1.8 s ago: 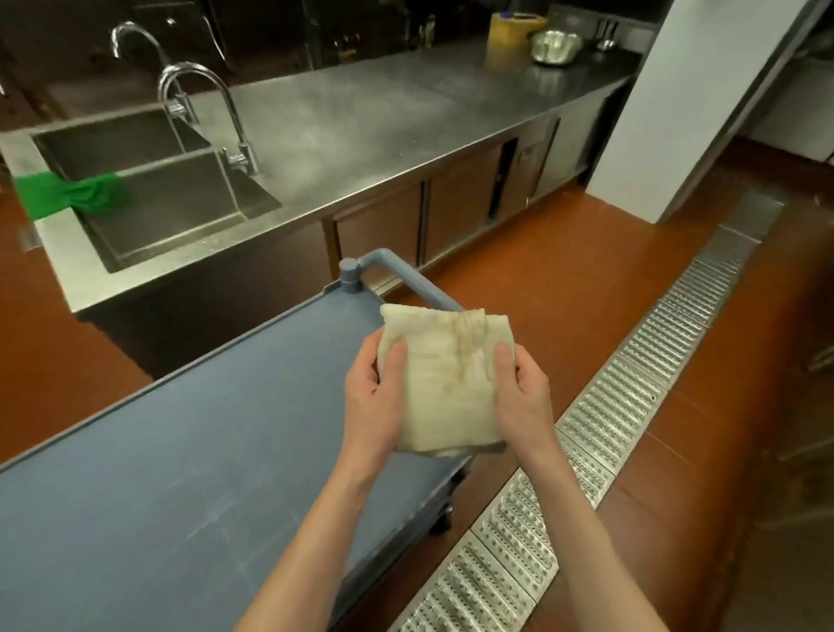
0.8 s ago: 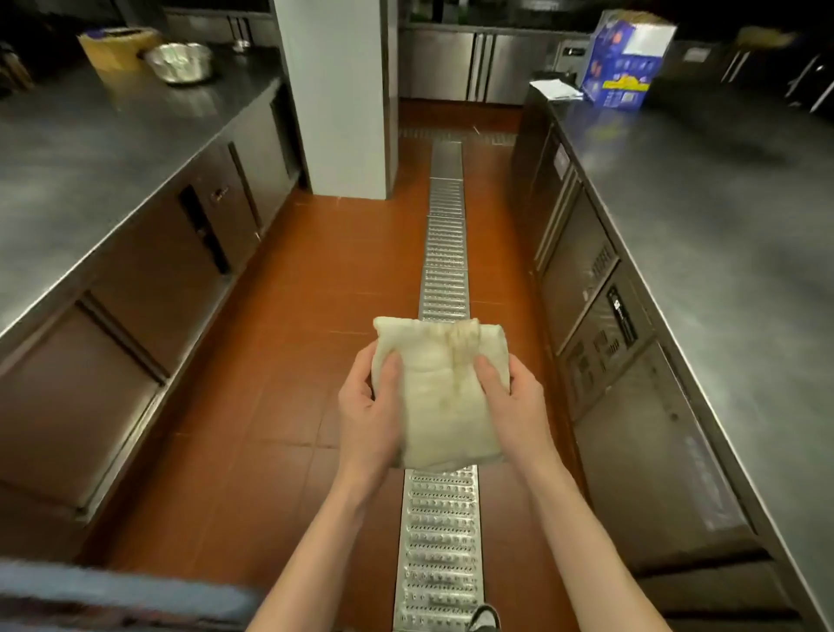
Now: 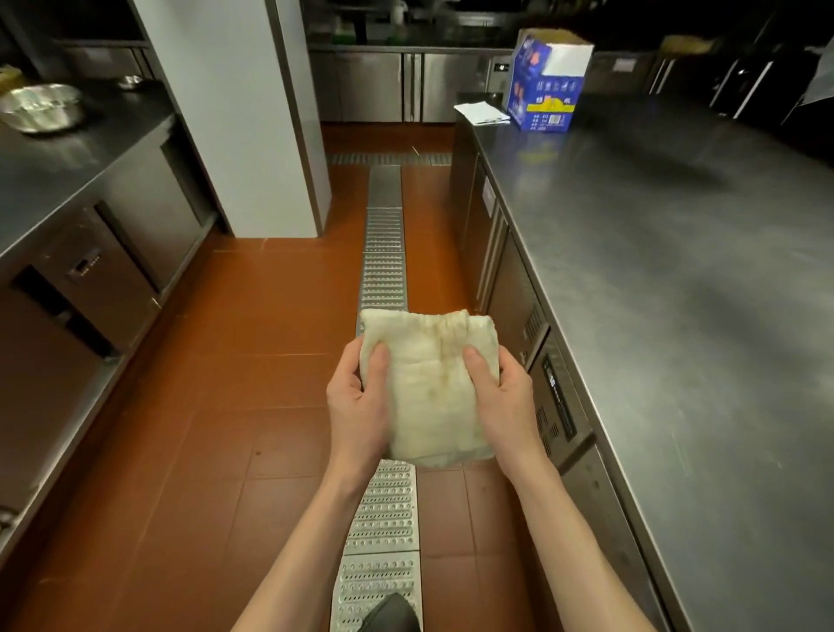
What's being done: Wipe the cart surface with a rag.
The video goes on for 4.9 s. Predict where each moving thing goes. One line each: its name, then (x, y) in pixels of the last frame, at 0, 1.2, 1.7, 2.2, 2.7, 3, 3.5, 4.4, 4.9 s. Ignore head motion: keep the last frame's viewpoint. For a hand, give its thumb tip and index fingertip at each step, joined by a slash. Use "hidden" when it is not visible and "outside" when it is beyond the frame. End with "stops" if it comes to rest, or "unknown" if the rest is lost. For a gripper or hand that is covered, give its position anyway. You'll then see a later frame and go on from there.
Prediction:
folded off-white rag: (430, 387) (458, 167) (469, 130) (475, 114) (502, 113) (518, 128) (525, 159) (522, 150) (522, 150)
left hand: (380, 350)/(393, 342) (436, 151)/(441, 149) (450, 117)/(453, 115) (460, 110)/(468, 106) (490, 115)/(500, 110) (506, 132)/(516, 121) (512, 160)/(520, 152) (526, 121)/(531, 126) (544, 73)/(558, 77)
right hand: (471, 349)/(460, 353) (480, 159)/(475, 160) (488, 123)/(483, 126) (493, 110)/(488, 113) (508, 117)/(518, 112) (525, 133)/(534, 130) (532, 164)/(542, 160) (546, 120)/(552, 130) (567, 72)/(582, 78)

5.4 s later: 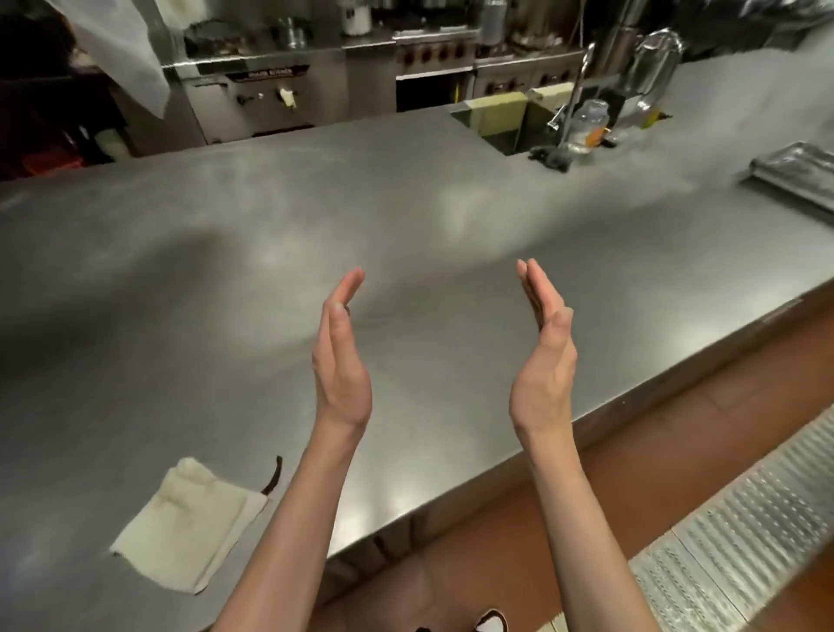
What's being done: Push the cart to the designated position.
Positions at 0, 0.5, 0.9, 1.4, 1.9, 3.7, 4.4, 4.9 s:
left hand: (336, 305)/(358, 272) (667, 260)/(682, 240) outside outside outside outside unknown
right hand: (564, 308)/(532, 269) outside outside outside outside outside unknown

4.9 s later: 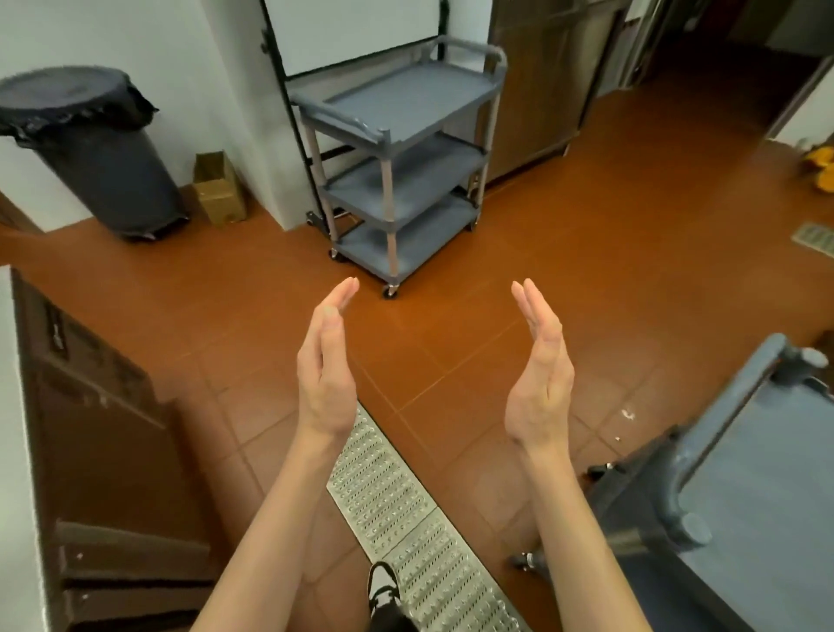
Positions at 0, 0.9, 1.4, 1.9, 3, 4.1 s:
blue-grey three-shelf utility cart: (756, 508) (756, 508) (756, 508) (756, 508) outside outside
left hand: (328, 312)/(349, 282) (556, 157)/(578, 153) (694, 151)/(722, 151) (822, 186)/outside (781, 386)/(746, 364) outside
right hand: (553, 327)/(534, 287) (715, 212)/(715, 189) outside outside (745, 425)/(682, 429) outside

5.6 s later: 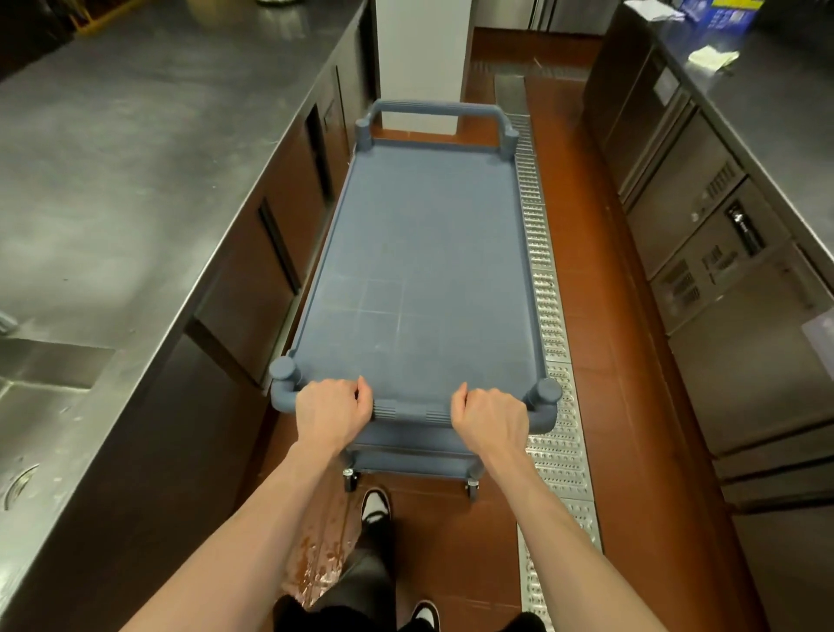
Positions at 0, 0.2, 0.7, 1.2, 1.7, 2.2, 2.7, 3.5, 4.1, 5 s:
blue-grey three-shelf utility cart: (424, 267) (424, 220) (419, 148) (432, 102) (443, 68) (431, 40) (418, 15) outside outside outside
left hand: (357, 381)/(345, 415) (363, 328)/(352, 360) (376, 239)/(366, 263) (390, 193)/(383, 211) (407, 149)/(401, 166) (402, 115)/(398, 129) (395, 79)/(390, 97) (392, 45)/(388, 61) (382, 32)/(378, 47) (367, 15)/(363, 28)
right hand: (464, 385)/(476, 420) (460, 334)/(471, 367) (455, 244)/(465, 271) (461, 189)/(469, 213) (473, 153)/(481, 170) (460, 113)/(468, 129) (448, 82)/(455, 97) (440, 54)/(446, 65) (427, 40)/(432, 51) (410, 23)/(414, 34)

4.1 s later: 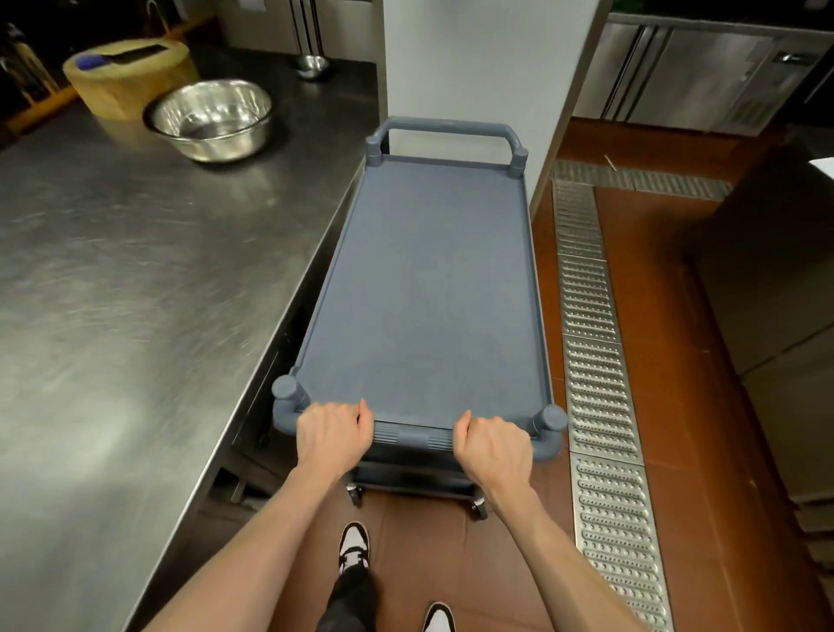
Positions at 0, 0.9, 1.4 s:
blue-grey three-shelf utility cart: (433, 284) (398, 215) (398, 214)
left hand: (358, 404)/(344, 437) (333, 311)/(323, 338) (333, 309)/(324, 337)
right hand: (471, 423)/(483, 459) (432, 332)/(441, 362) (431, 331)/(436, 360)

